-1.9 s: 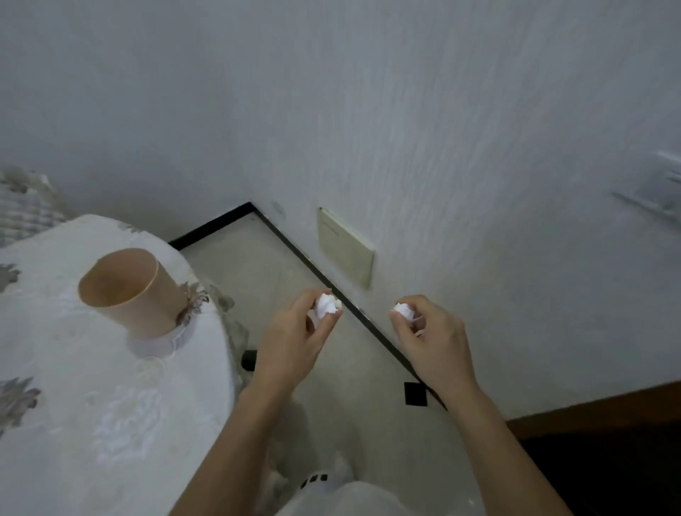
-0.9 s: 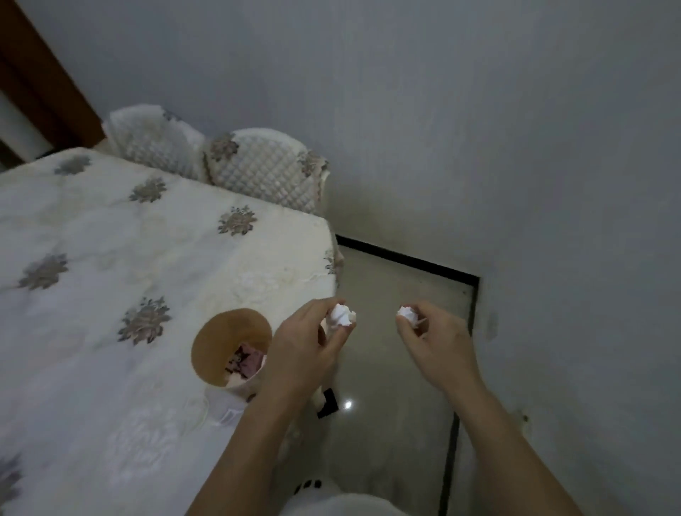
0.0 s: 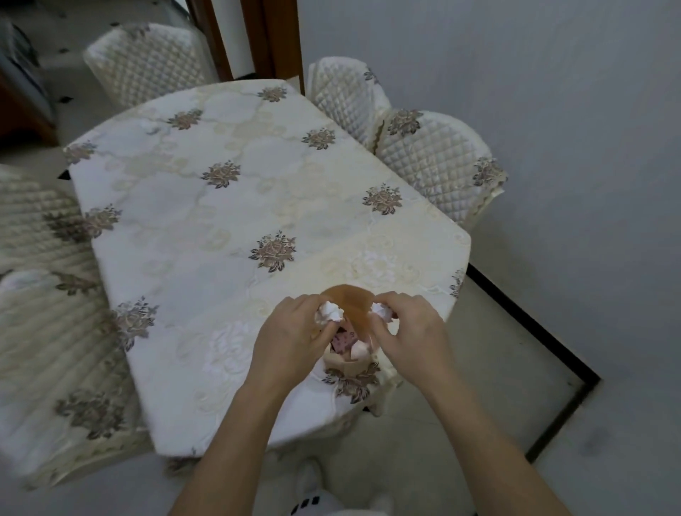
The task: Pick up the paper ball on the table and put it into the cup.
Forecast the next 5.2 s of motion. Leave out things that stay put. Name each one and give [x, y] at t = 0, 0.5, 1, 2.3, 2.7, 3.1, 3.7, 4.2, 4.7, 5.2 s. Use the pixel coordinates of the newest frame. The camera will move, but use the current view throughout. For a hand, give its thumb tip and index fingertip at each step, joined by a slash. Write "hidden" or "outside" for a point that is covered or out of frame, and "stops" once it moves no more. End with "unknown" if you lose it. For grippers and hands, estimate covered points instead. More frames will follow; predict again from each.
small white paper ball: [330, 313] [331, 332] [331, 332] hidden hidden hidden hidden hidden hidden hidden
small white paper ball: [381, 311] [360, 348] hidden hidden hidden hidden hidden hidden hidden hidden
left hand: [333, 322]/[328, 306] [345, 324]/[337, 284] [310, 324]/[299, 287] outside outside outside outside outside outside outside
right hand: [375, 313]/[374, 307] [378, 326]/[384, 299] [344, 326]/[351, 289] outside outside outside outside outside outside outside

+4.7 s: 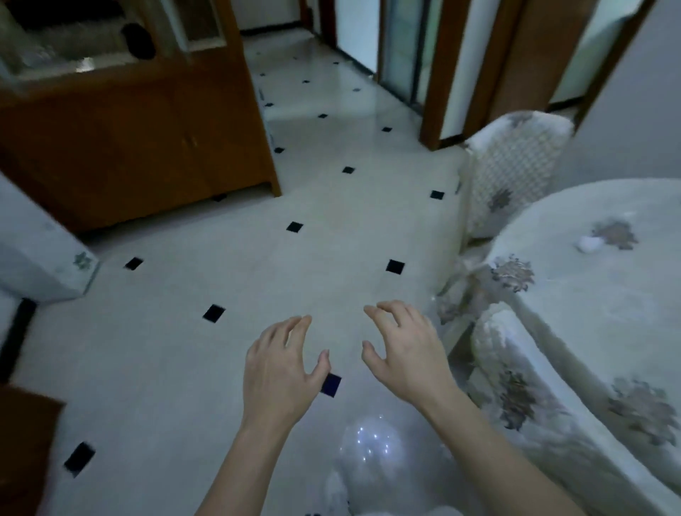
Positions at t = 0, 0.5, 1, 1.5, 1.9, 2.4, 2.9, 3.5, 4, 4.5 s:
crumpled white paper ball: [588, 245] [588, 245] [588, 245] [588, 245] [588, 245] [588, 245] [588, 245] [588, 245] [593, 246] [605, 239]
left hand: [322, 354]/[307, 326] [452, 284]/[453, 261] [477, 212]/[478, 199] [476, 158]/[477, 150] [489, 124]/[497, 119] [537, 137]/[552, 135] [598, 163]/[612, 169] [613, 207]/[637, 204] [617, 221]/[637, 222] [619, 212]/[630, 215]
right hand: [369, 345]/[372, 317] [495, 326]/[512, 306] [503, 236]/[521, 224] [503, 169]/[514, 167] [505, 140]/[520, 141] [541, 166]/[561, 172] [603, 214]/[628, 223] [591, 235]/[610, 251] [585, 240]/[597, 247] [599, 234]/[607, 243]

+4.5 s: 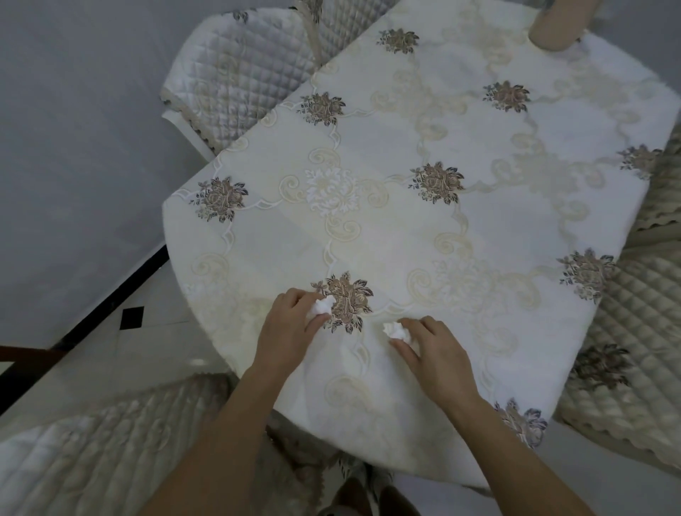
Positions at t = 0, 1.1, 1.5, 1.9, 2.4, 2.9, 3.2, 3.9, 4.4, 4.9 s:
crumpled white paper ball: [323, 305] [593, 392] outside outside outside outside outside outside outside outside
crumpled white paper ball: [397, 332] outside outside outside outside outside outside outside outside outside
left hand: [326, 317]/[319, 301] [606, 416]/[610, 384] outside outside outside outside outside outside outside outside
right hand: [395, 342]/[400, 328] outside outside outside outside outside outside outside outside outside

